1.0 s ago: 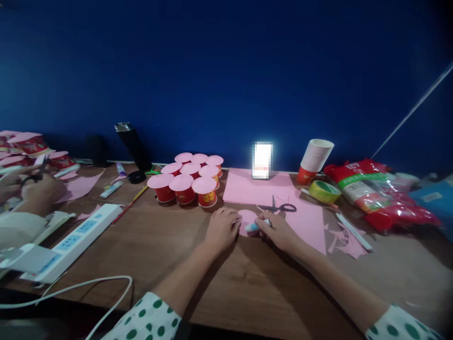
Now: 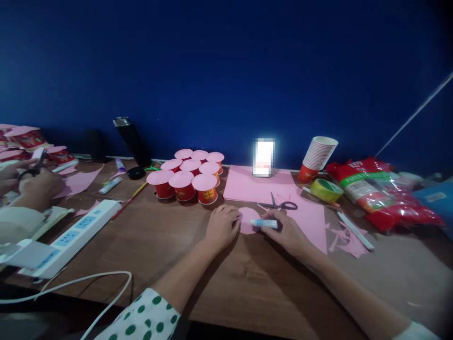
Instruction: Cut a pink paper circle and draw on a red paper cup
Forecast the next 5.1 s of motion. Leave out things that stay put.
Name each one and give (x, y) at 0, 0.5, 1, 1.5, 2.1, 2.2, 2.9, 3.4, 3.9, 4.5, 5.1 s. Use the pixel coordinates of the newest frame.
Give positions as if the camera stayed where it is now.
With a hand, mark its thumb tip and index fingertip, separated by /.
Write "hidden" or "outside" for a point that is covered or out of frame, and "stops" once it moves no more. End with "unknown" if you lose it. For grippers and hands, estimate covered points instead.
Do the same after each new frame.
white and blue glue pen: (264, 224) (265, 222) (258, 221) (254, 221) (258, 223) (263, 220) (256, 222) (257, 218) (254, 221) (269, 217) (255, 220)
right hand: (262, 226)/(262, 222) (264, 228)/(264, 219) (258, 224)/(250, 215) (255, 226)/(240, 210) (260, 224)/(244, 206) (263, 220)/(251, 201) (257, 225)/(243, 209) (258, 217)/(247, 200) (255, 225)/(241, 210) (269, 220)/(258, 203) (254, 219)/(250, 205)

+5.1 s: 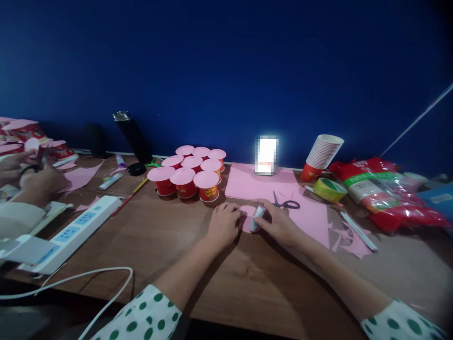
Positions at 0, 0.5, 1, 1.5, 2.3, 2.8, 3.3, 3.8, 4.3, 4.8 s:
right hand: (257, 217)/(252, 203) (251, 213)/(249, 205) (252, 220)/(248, 210) (251, 223)/(244, 213) (254, 224)/(245, 210) (254, 226)/(242, 211) (264, 218)/(258, 202) (256, 226)/(245, 210) (264, 224)/(253, 208) (256, 225)/(243, 210)

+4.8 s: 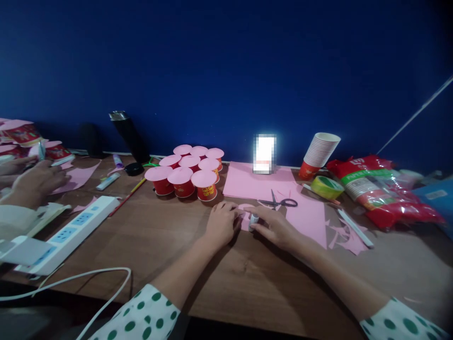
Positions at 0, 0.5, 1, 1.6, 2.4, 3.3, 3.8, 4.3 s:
white and blue glue pen: (253, 220) (281, 213) (331, 203) (328, 211) (343, 219) stops
pink paper circle: (246, 217) (246, 217) (246, 217) (247, 219) (268, 215) (275, 218) (274, 222) (283, 231)
left hand: (241, 217)/(244, 213) (240, 217)/(244, 215) (232, 214)/(240, 206) (233, 215)/(239, 206) (253, 203)/(245, 193) (268, 222)/(262, 219) (265, 220)/(260, 214) (270, 226)/(266, 217)
right hand: (253, 224)/(241, 209) (280, 215)/(271, 204) (331, 207)/(336, 209) (331, 212)/(330, 212) (278, 208)/(275, 212) (274, 215)/(275, 217) (274, 223)/(272, 219) (278, 216)/(274, 221)

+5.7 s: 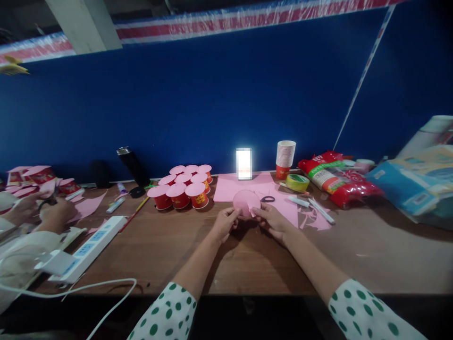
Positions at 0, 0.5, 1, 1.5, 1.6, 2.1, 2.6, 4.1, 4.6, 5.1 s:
left hand: (243, 208)/(241, 215) (245, 210)/(243, 214) (244, 210)/(243, 213) (244, 210)/(243, 213) (244, 210)/(243, 213) (246, 210)/(244, 211) (246, 211)/(244, 212) (246, 211)/(245, 213) (248, 213)/(247, 214) (245, 210)/(239, 201)

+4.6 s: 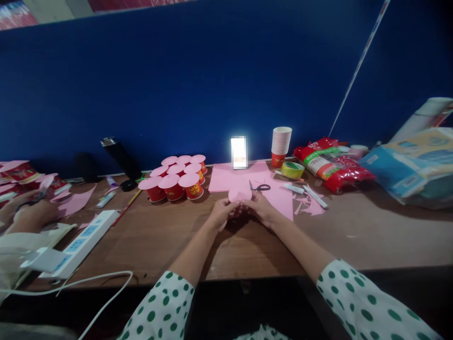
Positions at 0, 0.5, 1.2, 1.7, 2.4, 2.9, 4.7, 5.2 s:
pink paper circle: (240, 193) (240, 197) (240, 198) (240, 198) (239, 197) (241, 186) (219, 183) (219, 183)
small pink paper scrap: hidden hidden hidden hidden hidden hidden (309, 204) (285, 200)
left hand: (243, 202)/(242, 203) (240, 199)/(234, 191) (237, 198)/(231, 189) (239, 199)/(232, 189) (237, 197)/(232, 189) (227, 191)/(221, 188) (220, 207)/(222, 206) (221, 208)/(223, 207)
right hand: (240, 201)/(241, 196) (239, 204)/(241, 194) (239, 205)/(239, 194) (238, 204)/(241, 194) (236, 210)/(240, 193) (240, 185)/(242, 183) (317, 204)/(318, 206) (289, 199)/(288, 202)

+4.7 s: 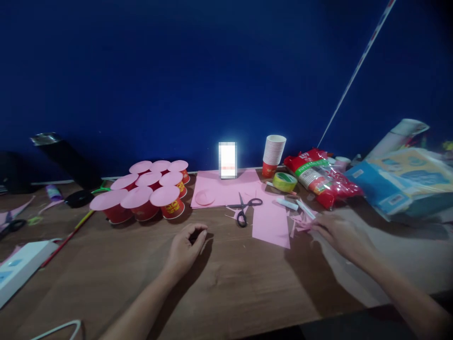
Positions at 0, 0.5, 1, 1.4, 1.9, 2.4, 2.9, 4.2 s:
small pink paper scrap: (304, 224) (282, 223) (223, 233) (222, 235) (219, 236) (220, 238) (235, 214) (235, 214)
left hand: (206, 232)/(207, 230) (206, 233)/(208, 231) (206, 233)/(209, 231) (206, 234)/(210, 231) (206, 234)/(210, 232) (206, 234)/(209, 231) (210, 231)/(214, 230) (230, 223)/(234, 221)
right hand: (313, 225)/(313, 226) (287, 222)/(285, 225) (230, 230)/(232, 233) (230, 236)/(229, 240) (228, 234)/(228, 240) (226, 233)/(224, 239) (263, 238)/(262, 246) (287, 209)/(280, 202)

